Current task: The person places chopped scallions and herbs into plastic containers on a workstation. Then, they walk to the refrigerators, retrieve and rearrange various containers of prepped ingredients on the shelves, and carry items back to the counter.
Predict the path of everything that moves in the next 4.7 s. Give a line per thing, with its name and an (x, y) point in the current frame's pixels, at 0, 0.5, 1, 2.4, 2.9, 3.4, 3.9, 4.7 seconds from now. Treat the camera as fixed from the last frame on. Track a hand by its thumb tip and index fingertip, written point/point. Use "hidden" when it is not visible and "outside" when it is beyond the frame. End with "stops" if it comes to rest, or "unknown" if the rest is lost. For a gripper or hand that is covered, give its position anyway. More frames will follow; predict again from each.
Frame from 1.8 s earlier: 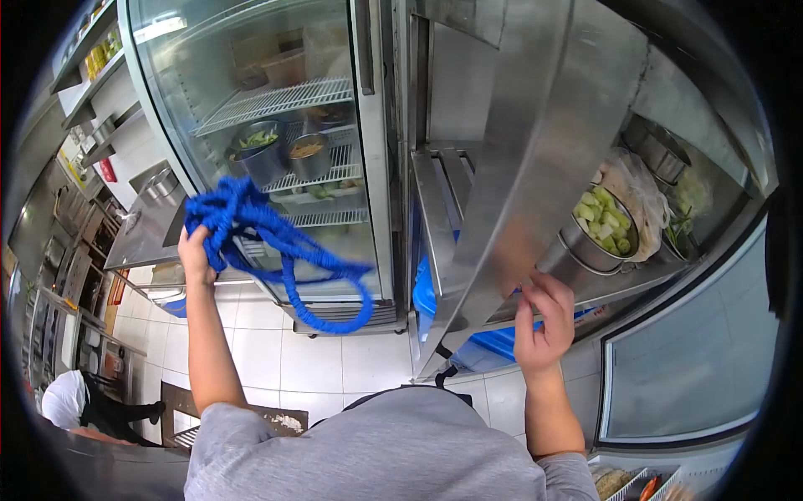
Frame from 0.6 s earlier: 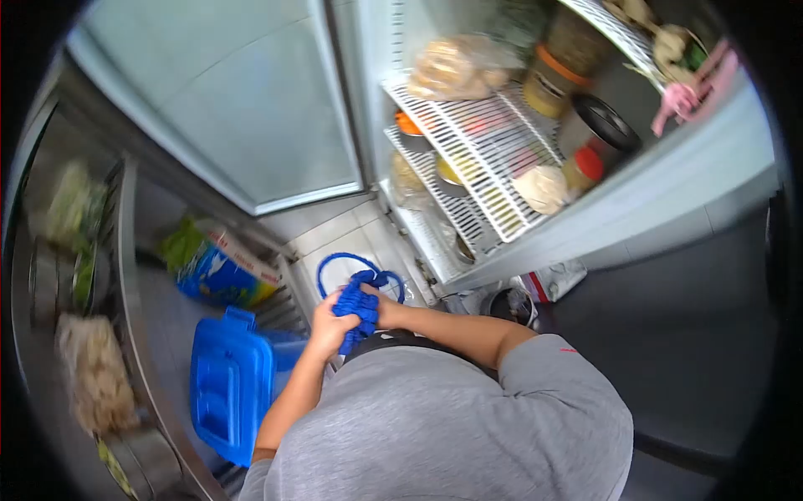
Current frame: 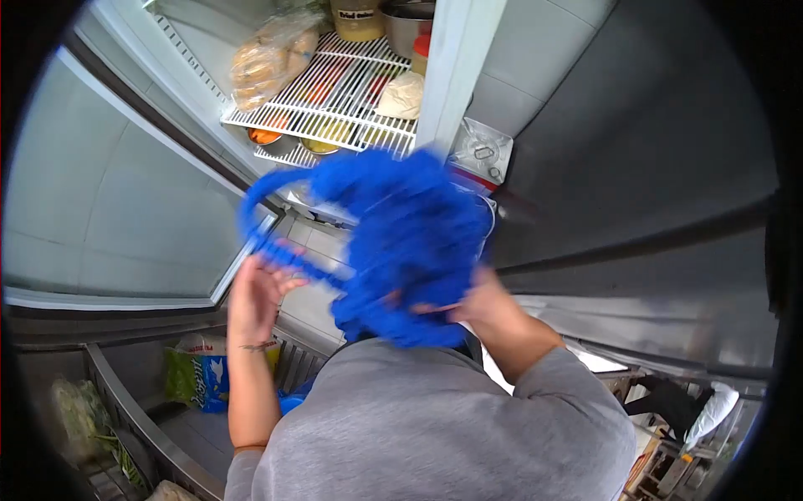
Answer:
blue braided cloth bundle: (401, 244) (588, 40) (508, 163) hidden hidden hidden hidden hidden
jar with red lid: (420, 53) (420, 53) (420, 53) (426, 46) (341, 33) stops
large steel pot: (408, 23) (408, 23) (408, 23) (408, 23) (411, 23) (356, 90) (335, 145) (360, 95)
steel bowl of tofu: hidden hidden (419, 0) (419, 0) (419, 0) (419, 0) (385, 110) (238, 75)
left hand: (245, 258)/(288, 247) (317, 277)/(328, 270) (293, 248)/(298, 246) (230, 175)/(241, 168) (240, 170)/(253, 164) (257, 93)/(265, 67) (293, 97)/(295, 77) (186, 99)/(178, 91)

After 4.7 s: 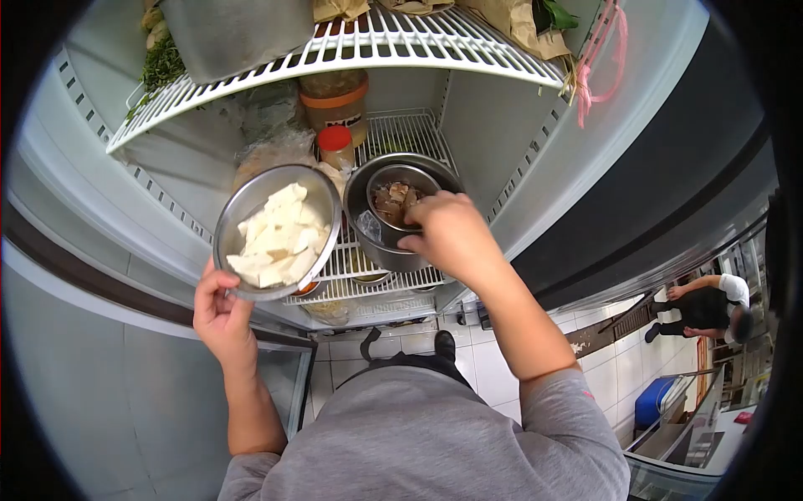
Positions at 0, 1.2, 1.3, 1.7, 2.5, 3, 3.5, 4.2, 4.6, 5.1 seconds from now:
large steel pot: (399, 215) (399, 215) (399, 215) (399, 215) (574, 342) (560, 388) (599, 388) (673, 418) (699, 422) hidden
steel bowl of tofu: (277, 232) (269, 270) (270, 271) (265, 268) (411, 208) (441, 195) stops
small steel container of meat: (400, 197) (397, 103) (404, 113) (424, 127) stops
left hand: (249, 286)/(230, 278) (249, 319)/(232, 317) (251, 320)/(234, 317) (249, 318)/(232, 316) (394, 252)/(383, 228) (498, 318)/(507, 290) (635, 330)/(640, 325) (661, 310)/(662, 307) (668, 338)/(667, 332) (635, 369)/(627, 364)
right hand: (405, 243)/(411, 218) (405, 109)/(408, 107) (407, 113)/(407, 113) (404, 201)/(415, 177) (580, 369)/(590, 365) (572, 387)/(572, 393) (618, 384)/(615, 390) (686, 409)/(685, 413) (705, 414)/(705, 417) (644, 377)/(641, 375)

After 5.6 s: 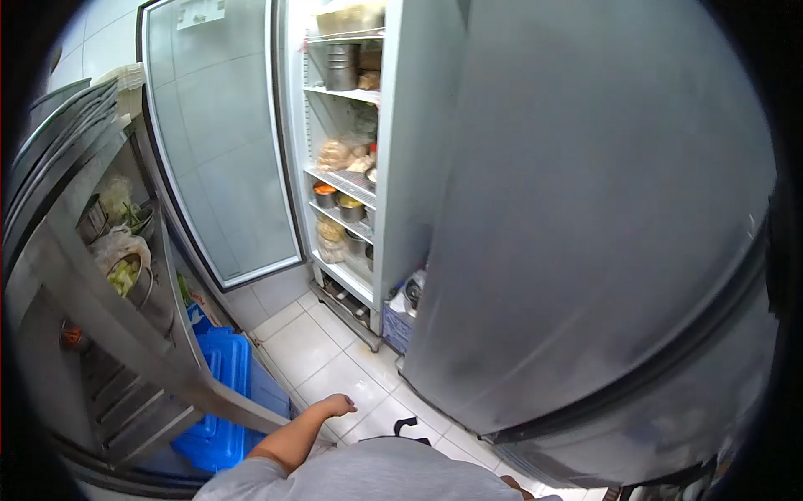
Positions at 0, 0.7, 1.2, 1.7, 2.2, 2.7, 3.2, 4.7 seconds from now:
stack of steel containers with tomatoes: (341, 66) (341, 66) (345, 67) (302, 82) (211, 164) (150, 212) (143, 226) hidden
left hand: (359, 410)/(353, 406) (345, 122)/(315, 110) (347, 71)/(315, 59) (299, 84)/(281, 74) (232, 168)/(187, 173) (177, 217)/(132, 240) (170, 238)/(140, 242) (258, 210)/(250, 200)
right hand: (477, 475)/(481, 478) (379, 305)/(378, 303) (348, 243)/(350, 243) (320, 187)/(321, 186) (283, 195)/(277, 194) (278, 204)/(272, 204) (175, 246)/(158, 218) (283, 215)/(277, 200)

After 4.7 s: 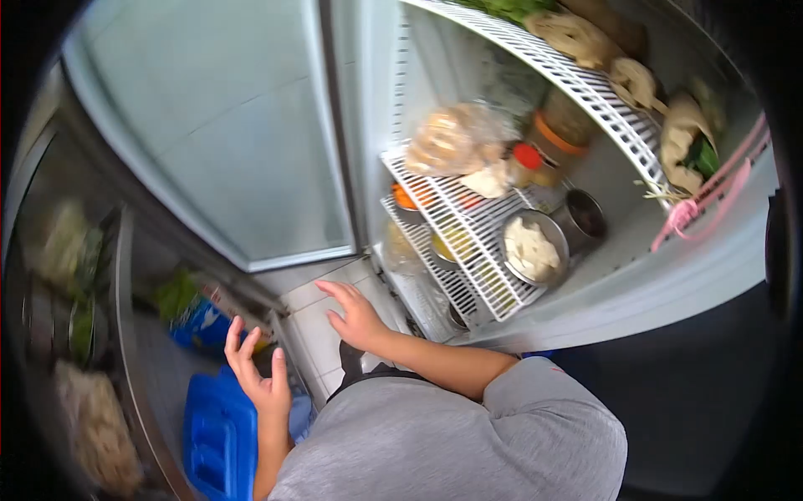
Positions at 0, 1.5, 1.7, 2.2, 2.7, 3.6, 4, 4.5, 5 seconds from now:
small white dish of scallions: hidden hidden hidden hidden hidden hidden outside (369, 194) (338, 188)
left hand: (277, 349)/(258, 330) (343, 209)/(351, 194) (345, 208)/(353, 191) (370, 193)/(379, 174) (354, 188)/(364, 170) (336, 183)/(345, 168) (347, 177)/(377, 171) (349, 144)/(395, 168) (326, 153)/(363, 168)
right hand: (331, 311)/(320, 281) (492, 236)/(518, 214) (530, 200)/(556, 167) unknown

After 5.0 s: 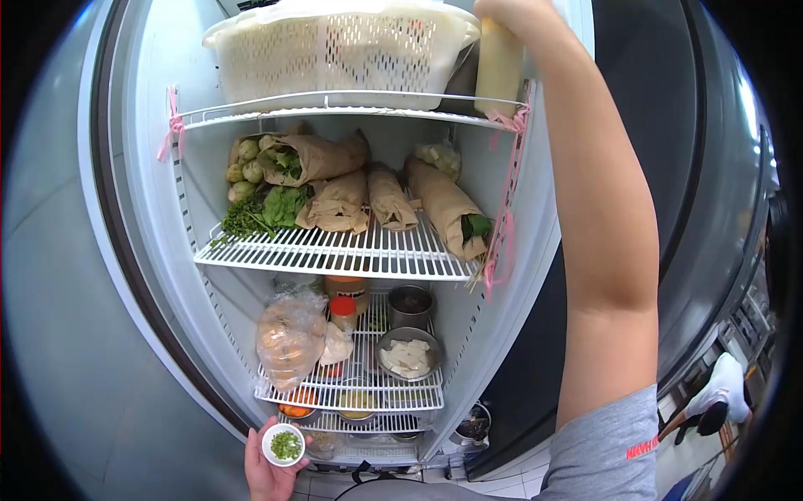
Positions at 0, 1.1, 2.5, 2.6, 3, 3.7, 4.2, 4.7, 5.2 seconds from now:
small white dish of scallions: (284, 445) (269, 449) (293, 442) (294, 440) (288, 448) (307, 436) (382, 419) (402, 398) (404, 398)
yellow squeeze bottle: (498, 65) (357, 347) stops
steel bowl of sliced red onions: (462, 83) (462, 83) (504, 177) (451, 299) (431, 424) (483, 409) (481, 442) (497, 451) hidden
left hand: (250, 430)/(281, 418) (242, 437)/(260, 424) (270, 429)/(286, 416) (272, 427)/(288, 414) (266, 436)/(282, 423) (288, 423)/(300, 409) (365, 402)/(380, 394) (403, 380)/(421, 388) (412, 380)/(429, 394)
right hand: outside (407, 177)/(440, 132) (633, 206)/(631, 168) (552, 328)/(552, 306) (491, 436)/(490, 419) (485, 430)/(492, 425) (488, 463)/(494, 456) (471, 478)/(483, 477) unknown

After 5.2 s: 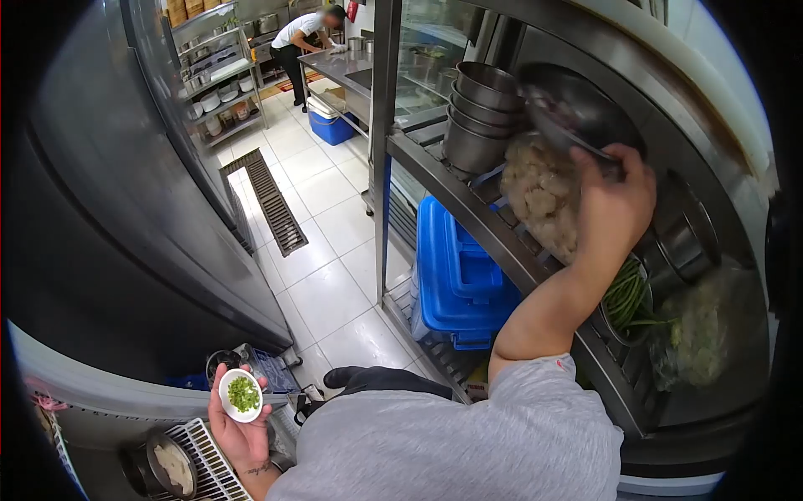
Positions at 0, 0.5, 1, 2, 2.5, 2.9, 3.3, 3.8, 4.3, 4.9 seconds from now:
small white dish of scallions: (241, 395) (241, 401) (230, 400) outside outside outside outside (300, 481) (273, 496) (200, 479)
yellow squeeze bottle: (211, 487) (211, 487) (211, 487) outside (122, 496) stops
steel bowl of sliced red onions: (580, 113) (549, 91) hidden hidden hidden hidden hidden hidden hidden hidden
left hand: (212, 391)/(222, 362) (211, 397)/(220, 369) (205, 406)/(208, 378) outside outside outside outside (289, 499)/(276, 480) outside/(250, 493) (198, 467)/(184, 488)
right hand: (589, 157)/(611, 151) (555, 102)/(562, 97) (246, 185)/(234, 163) outside outside (244, 442)/(234, 445) (220, 425)/(204, 432) (215, 447)/(195, 444) (239, 436)/(209, 432) (259, 396)/(214, 376)

